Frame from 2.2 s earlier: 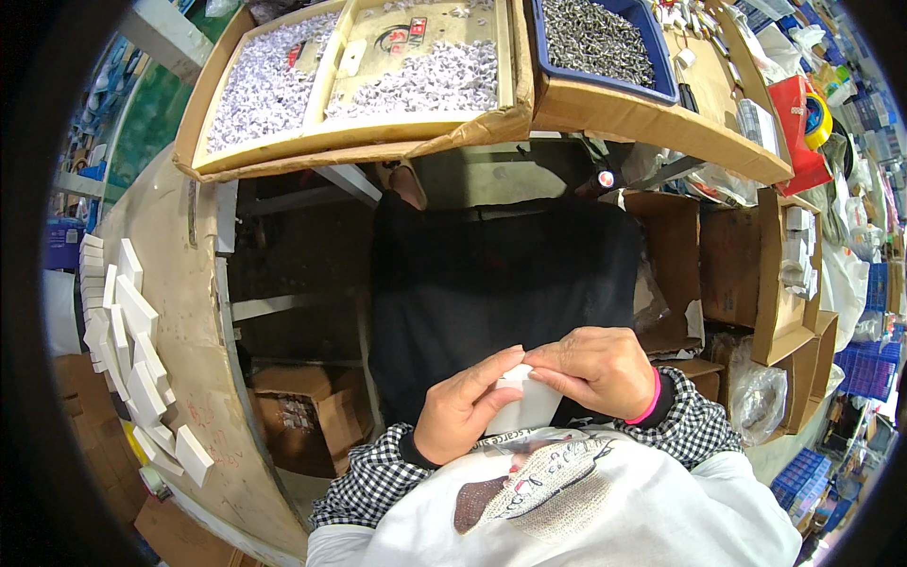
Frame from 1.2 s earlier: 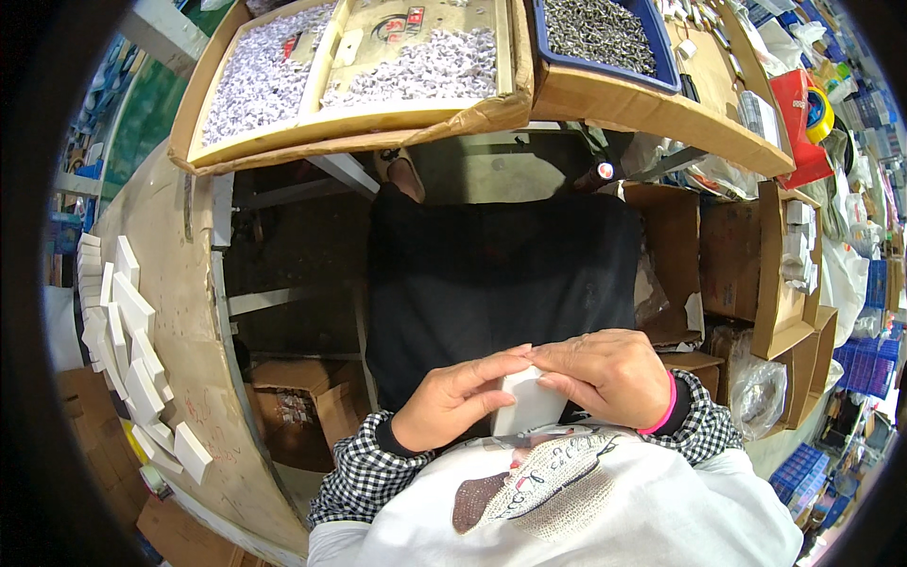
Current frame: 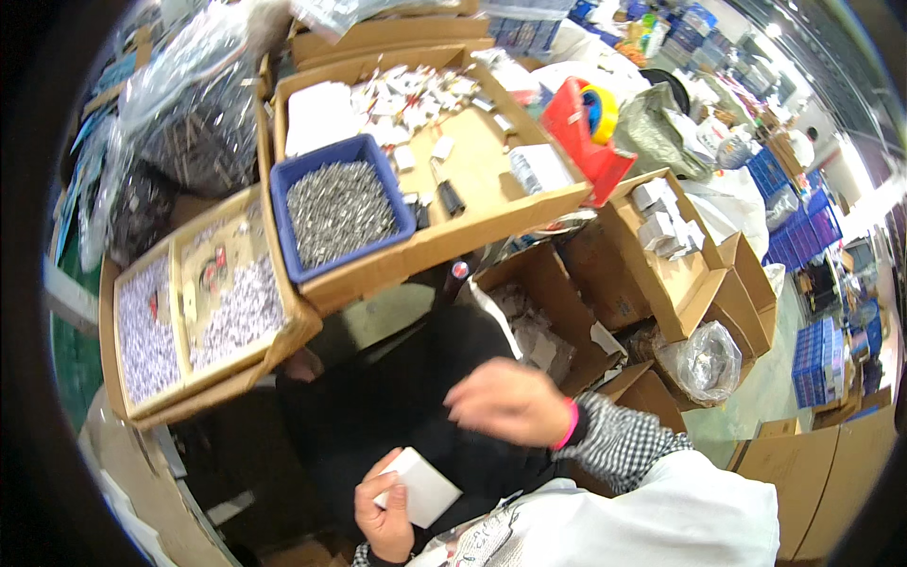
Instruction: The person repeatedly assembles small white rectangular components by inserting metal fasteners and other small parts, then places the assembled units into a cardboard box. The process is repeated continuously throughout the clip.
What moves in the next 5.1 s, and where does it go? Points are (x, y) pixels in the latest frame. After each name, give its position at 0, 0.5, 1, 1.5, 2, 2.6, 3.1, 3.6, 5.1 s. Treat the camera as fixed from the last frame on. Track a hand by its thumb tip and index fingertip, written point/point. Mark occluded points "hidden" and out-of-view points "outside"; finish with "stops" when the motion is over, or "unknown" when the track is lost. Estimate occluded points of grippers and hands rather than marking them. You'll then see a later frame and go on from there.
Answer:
piece of clear tape: hidden hidden (619, 159) (563, 230) hidden hidden hidden hidden hidden
left hand: (409, 489)/(400, 478) (401, 479)/(396, 465) (404, 479)/(396, 464) (396, 480)/(381, 466) (415, 491)/(385, 469) (410, 495)/(399, 484) (396, 486)/(374, 475) unknown
right hand: (478, 413)/(471, 402) (624, 143)/(613, 144) (636, 163)/(623, 175) (572, 240)/(567, 252) (411, 471)/(413, 483) (409, 487)/(425, 493) (443, 486)/(464, 479) (429, 484)/(433, 477) (334, 127)/(372, 117)

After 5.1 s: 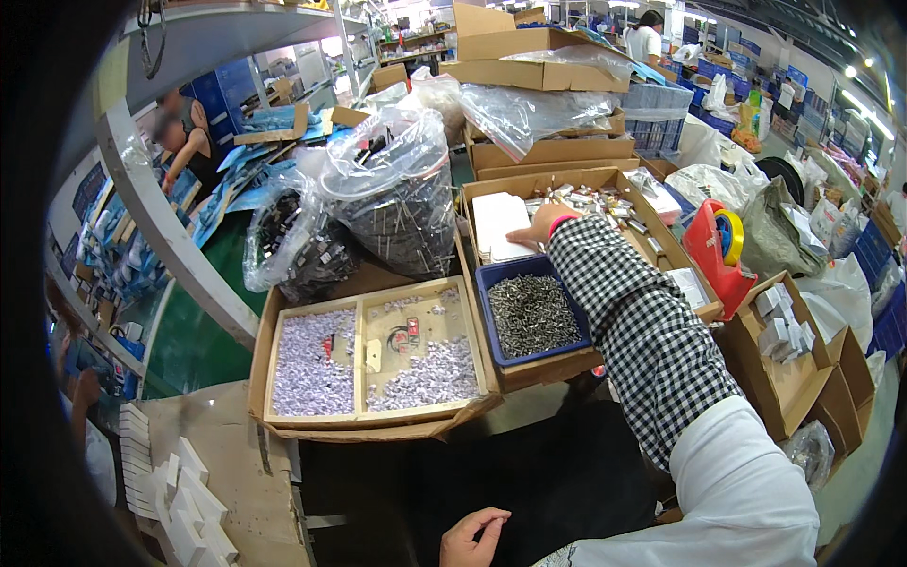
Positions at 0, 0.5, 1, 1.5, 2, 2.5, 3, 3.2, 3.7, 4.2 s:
small white cardboard box: (502, 224) (511, 211) (453, 479) (495, 522) (485, 525) (521, 545) (524, 508) (527, 510) (522, 527) (523, 529)
left hand: (497, 520)/(501, 513) (487, 519)/(492, 512) (414, 540)/(451, 449) (520, 566)/(522, 489) (504, 564)/(512, 498) (493, 566)/(550, 517) (524, 523)/(501, 496) (519, 532)/(508, 512) (515, 544)/(493, 515) (506, 530)/(499, 515)
right hand: (511, 233)/(541, 227) (530, 196)/(541, 214) (519, 457)/(518, 462) (517, 522)/(503, 501) (532, 521)/(506, 495) (559, 529)/(522, 515) (556, 502)/(535, 483) (550, 497)/(531, 476) (548, 518)/(537, 500) (546, 513)/(537, 495)

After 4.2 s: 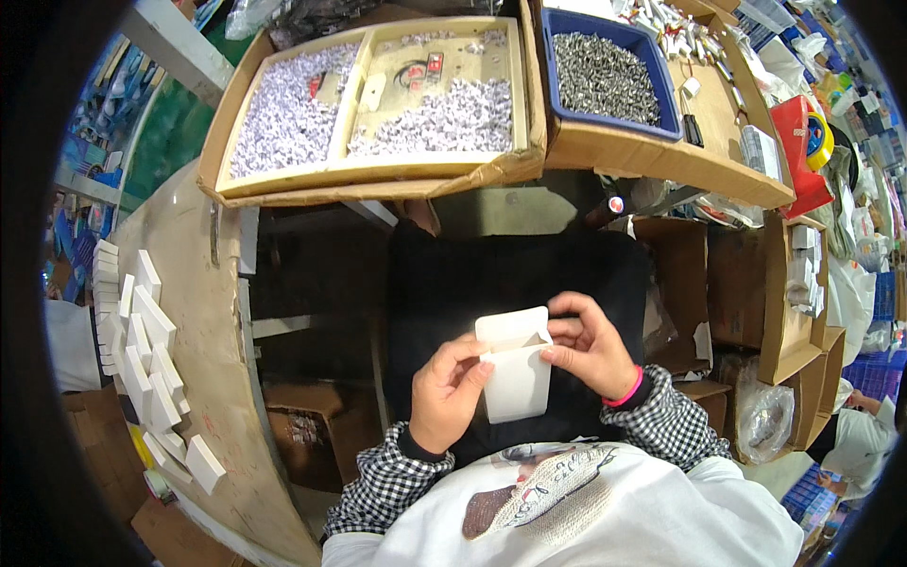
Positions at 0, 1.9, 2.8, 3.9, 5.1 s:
small white cardboard box: (514, 369) (530, 347) (527, 375) (533, 391) (532, 357)
left hand: (491, 365)/(488, 342) (543, 369)/(503, 308) (522, 367)/(508, 327) (526, 391)/(522, 357) (548, 380)/(504, 311)
right hand: (545, 353)/(539, 325) (545, 326)/(538, 306) (540, 359)/(532, 328) (563, 360)/(552, 351) (558, 360)/(554, 332)

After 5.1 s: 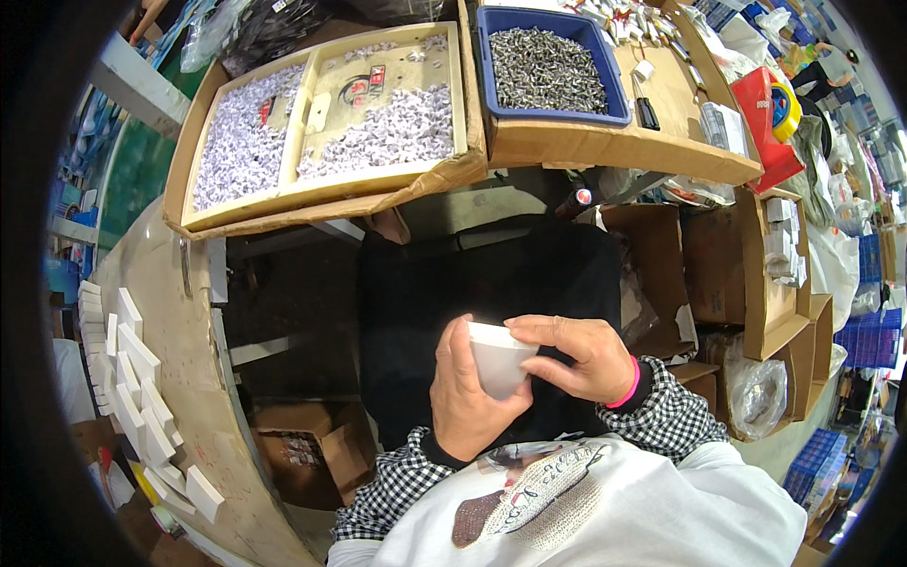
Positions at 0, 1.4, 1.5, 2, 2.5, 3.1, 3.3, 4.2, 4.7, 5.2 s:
small white cardboard box: (500, 360) (496, 385) (488, 383) (495, 374) (494, 378) (494, 353) (487, 356) (478, 363) (482, 367) (482, 370)
piece of clear tape: hidden hidden hidden (781, 152) (785, 159) (756, 167) (652, 210) hidden hidden hidden
left hand: (523, 381)/(466, 316) (484, 374)/(468, 351) (473, 366)/(459, 340) (479, 356)/(466, 329) (481, 356)/(466, 329) (466, 350)/(449, 319) (465, 344)/(448, 312) (485, 375)/(458, 336) (485, 382)/(450, 332) (464, 380)/(456, 347)
right hand: (527, 361)/(519, 333) (548, 338)/(539, 316) (665, 251)/(661, 238) (793, 150)/(783, 144) (798, 167)/(785, 170) (760, 174)/(752, 171) (668, 218)/(656, 217) (495, 351)/(496, 319) (489, 355)/(491, 320) (498, 381)/(503, 349)

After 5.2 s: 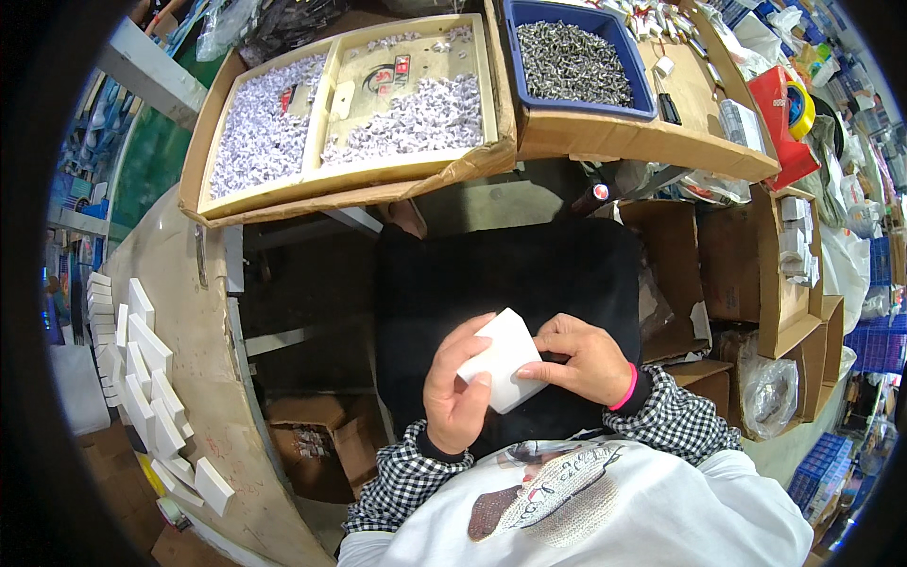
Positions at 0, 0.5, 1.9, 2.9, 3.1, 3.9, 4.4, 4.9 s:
small white cardboard box: (505, 361) (568, 368) (542, 312) (514, 314) (511, 310) (522, 339) (529, 346) (518, 359)
folded paper leaflet: hidden hidden (759, 131) (671, 58) (676, 82) (529, 305) hidden hidden
left hand: (487, 372)/(480, 337) (540, 407)/(560, 326) (531, 334)/(537, 289) (485, 327)/(520, 274) (459, 313)/(537, 290) (467, 342)/(552, 316) (483, 357)/(547, 307) (500, 376)/(490, 333)
right hand: (520, 372)/(525, 341) (559, 345)/(560, 335) (763, 128)/(762, 109) (671, 51)/(670, 36) (692, 86)/(679, 37) (582, 287)/(550, 246) (563, 350)/(543, 320) (540, 356)/(540, 315)

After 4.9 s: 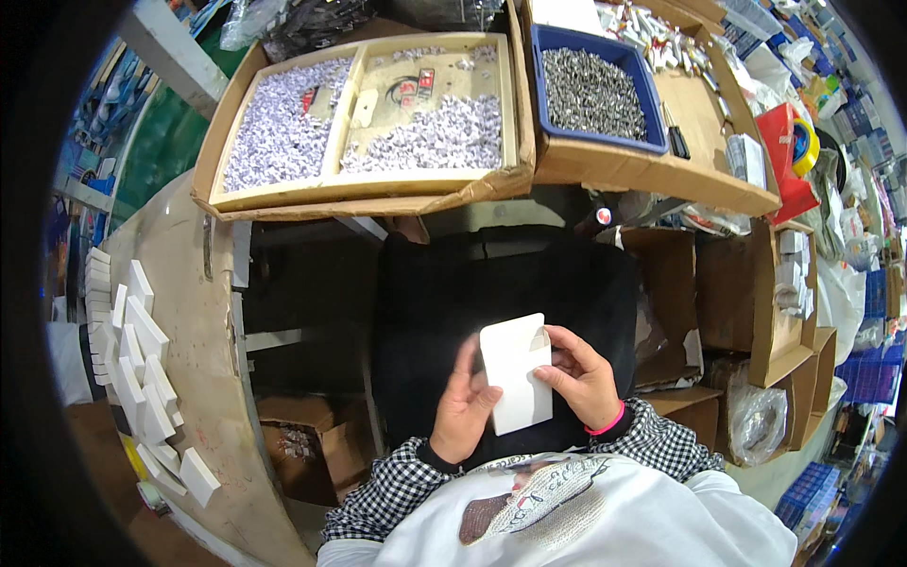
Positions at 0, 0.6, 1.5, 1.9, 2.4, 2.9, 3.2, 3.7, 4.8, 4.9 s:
small white cardboard box: (516, 376) (518, 396) (527, 402) (534, 407) (520, 406) (514, 415) (506, 404) (513, 399) (507, 396) (501, 390)
left hand: (497, 390)/(490, 349) (499, 388)/(497, 372) (519, 397)/(503, 345) (526, 405)/(520, 357) (509, 410)/(507, 383) (501, 400)/(503, 387) (492, 386)/(490, 375) (499, 383)/(499, 366) (494, 383)/(489, 357) (488, 375)/(481, 354)
right hand: (537, 374)/(539, 334) (546, 379)/(537, 357) (544, 384)/(535, 367) (553, 386)/(542, 370) (548, 398)/(539, 373) (540, 397)/(528, 382) (722, 271)/(720, 261) (808, 185)/(796, 181) (790, 209)/(782, 207) (781, 216)/(773, 214)

